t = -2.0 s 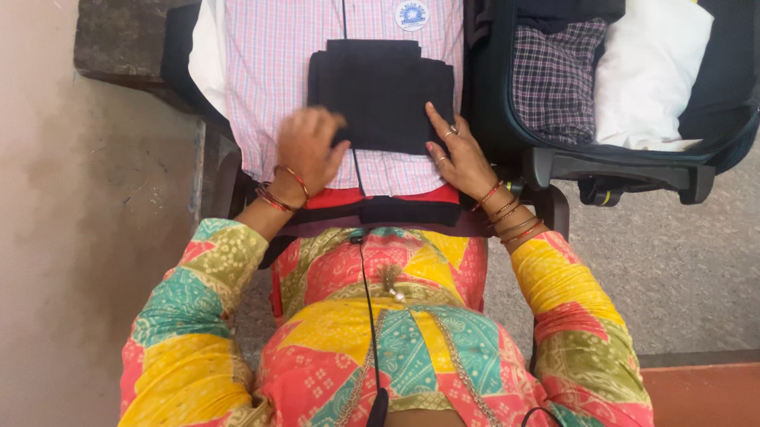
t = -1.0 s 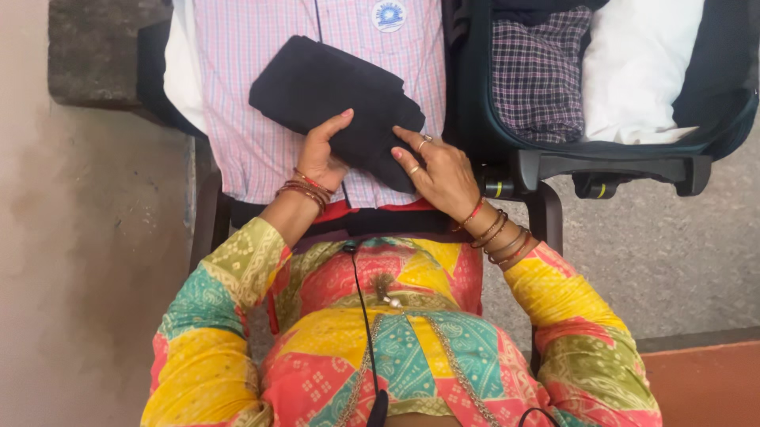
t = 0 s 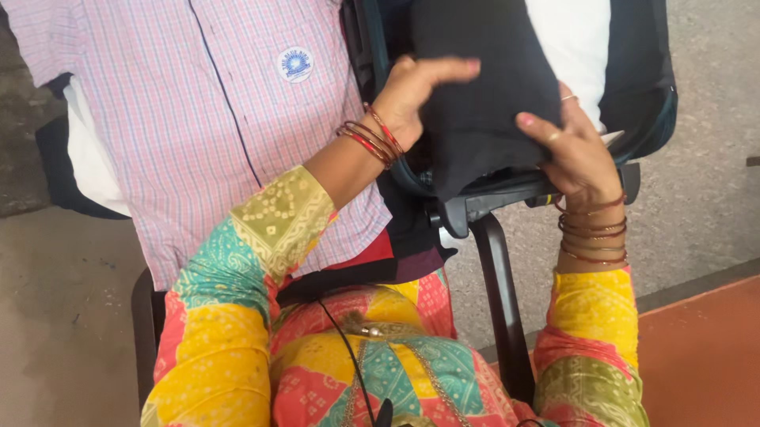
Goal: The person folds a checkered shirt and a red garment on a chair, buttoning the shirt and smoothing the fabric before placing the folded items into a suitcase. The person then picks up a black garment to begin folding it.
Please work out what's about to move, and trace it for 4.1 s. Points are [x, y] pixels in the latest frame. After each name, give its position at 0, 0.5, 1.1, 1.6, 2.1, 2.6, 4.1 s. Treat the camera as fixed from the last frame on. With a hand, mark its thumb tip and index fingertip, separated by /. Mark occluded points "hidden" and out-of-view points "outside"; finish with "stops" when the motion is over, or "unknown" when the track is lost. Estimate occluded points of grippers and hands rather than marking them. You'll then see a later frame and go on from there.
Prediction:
folded black garment: [484, 77] [537, 27] outside outside outside outside [506, 35]
pink checkered shirt: [220, 101] [220, 101] [220, 101] [220, 101] [220, 101] [220, 101] [258, 100]
left hand: [473, 70]/[459, 56] outside outside [531, 26]/outside outside outside [304, 250]/[298, 247]
right hand: [521, 118]/[529, 72] [581, 36]/[576, 5] outside outside outside outside [335, 262]/[334, 234]

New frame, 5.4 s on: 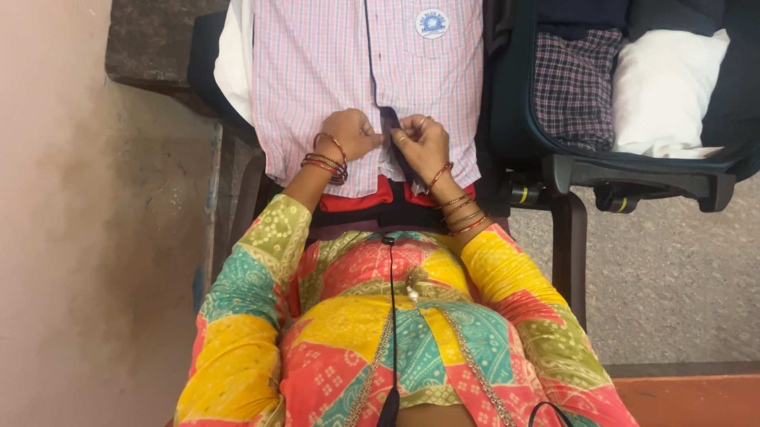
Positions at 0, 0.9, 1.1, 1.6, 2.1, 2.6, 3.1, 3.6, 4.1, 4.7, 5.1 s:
pink checkered shirt: [368, 45] [364, 46] [363, 45] [363, 44] [364, 44] [360, 47] [367, 47] [376, 70] [381, 103] [375, 97] [374, 95]
left hand: [383, 140]/[365, 145] [374, 136]/[369, 142] [374, 135]/[369, 141] [376, 138]/[365, 142] [371, 137]/[359, 144] [321, 122]/[296, 90] [277, 116]/[242, 96] [265, 148]/[272, 135] [366, 141]/[356, 135] [385, 149]/[375, 149] [386, 162]/[374, 161]
right hand: [396, 130]/[399, 129] [391, 136]/[383, 135] [384, 144]/[381, 135] [378, 145]/[377, 135] [378, 146]/[380, 137] [432, 155]/[434, 131] [468, 171]/[459, 144] [509, 198]/[514, 191] [449, 176]/[454, 163] [402, 147]/[410, 140] [402, 156]/[399, 139]

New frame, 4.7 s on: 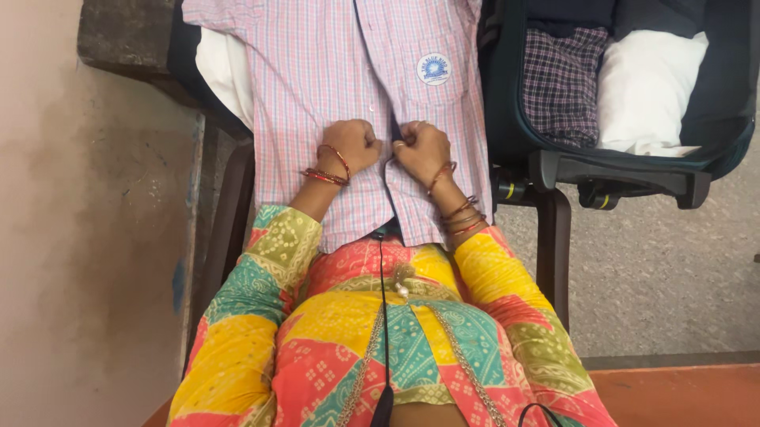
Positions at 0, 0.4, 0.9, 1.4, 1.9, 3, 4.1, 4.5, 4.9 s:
left hand: [379, 145]/[370, 145] [380, 159]/[368, 157] [380, 141]/[379, 148] [380, 143]/[378, 149] [381, 140]/[381, 145] [381, 141]/[375, 149] [384, 140]/[373, 144] [388, 154]/[390, 144] [374, 106]/[373, 105]
right hand: [397, 143]/[405, 137] [396, 152]/[393, 136] [395, 144]/[394, 122] [394, 148]/[389, 128] [387, 152]/[389, 126] [382, 152]/[385, 132] [393, 146]/[389, 128] [389, 110]/[413, 94] [392, 109]/[392, 104]

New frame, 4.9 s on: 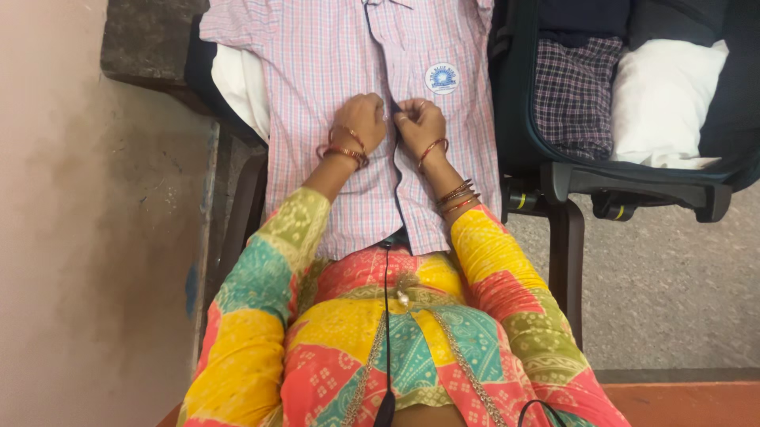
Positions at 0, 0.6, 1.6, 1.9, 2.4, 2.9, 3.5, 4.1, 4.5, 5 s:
pink checkered shirt: [380, 101] [378, 97] [377, 96] [378, 95] [376, 95] [377, 104] [380, 143] stops
left hand: [379, 110]/[379, 109] [383, 113]/[375, 114] [381, 102]/[379, 115] [386, 109]/[373, 117] [369, 94]/[361, 84] [295, 106]/[262, 77] [302, 145]/[292, 129] [363, 89]/[362, 79] [388, 125]/[376, 125] [392, 117]/[380, 124]
right hand: [397, 114]/[398, 108] [395, 114]/[393, 108] [395, 114]/[389, 108] [389, 115]/[390, 108] [406, 104]/[407, 98] [455, 124]/[467, 81] [455, 165]/[467, 153] [401, 121]/[407, 115] [402, 116]/[403, 113] [400, 122]/[402, 109]

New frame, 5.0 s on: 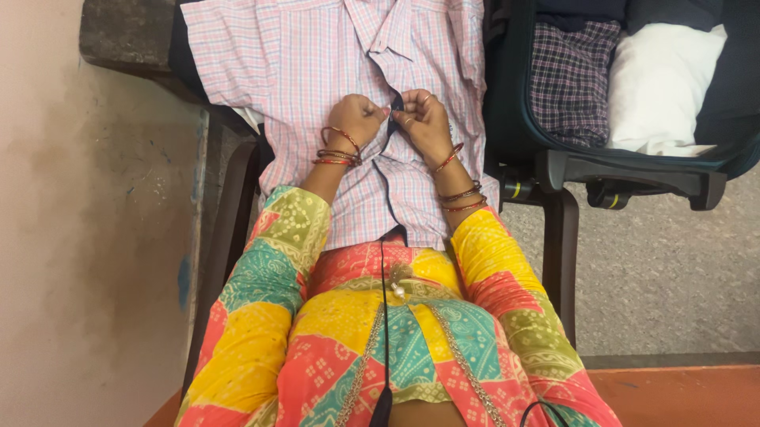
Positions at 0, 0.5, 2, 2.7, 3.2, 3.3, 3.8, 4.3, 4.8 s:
left hand: [388, 111]/[376, 118] [386, 114]/[377, 118] [382, 113]/[377, 104] [382, 105]/[379, 93] [385, 83]/[380, 87] [387, 83]/[380, 85] [387, 81]/[381, 87] [387, 80]/[380, 86] [394, 87]/[382, 91]
right hand: [395, 116]/[397, 103] [397, 114]/[398, 99] [391, 119]/[392, 101] [403, 71]/[409, 69] [398, 86]/[403, 84] [396, 91]/[399, 85] [397, 90]/[403, 84] [404, 85]/[396, 86] [396, 91]/[395, 86]

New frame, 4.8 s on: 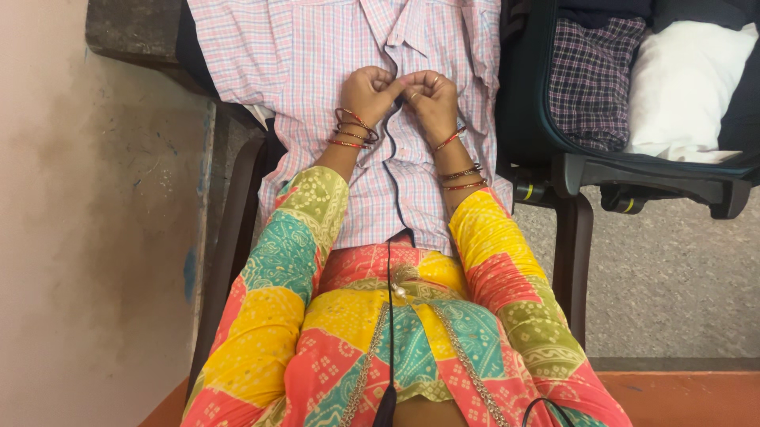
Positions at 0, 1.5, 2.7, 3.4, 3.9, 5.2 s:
left hand: [402, 82]/[389, 85] [384, 24]/[384, 24] [382, 35]/[380, 42] [385, 35]/[384, 40] [383, 36]/[384, 44] outside
right hand: [404, 86]/[403, 81] [410, 41]/[413, 41] [392, 40]/[394, 34] [396, 44]/[397, 39] [388, 42]/[392, 39] outside

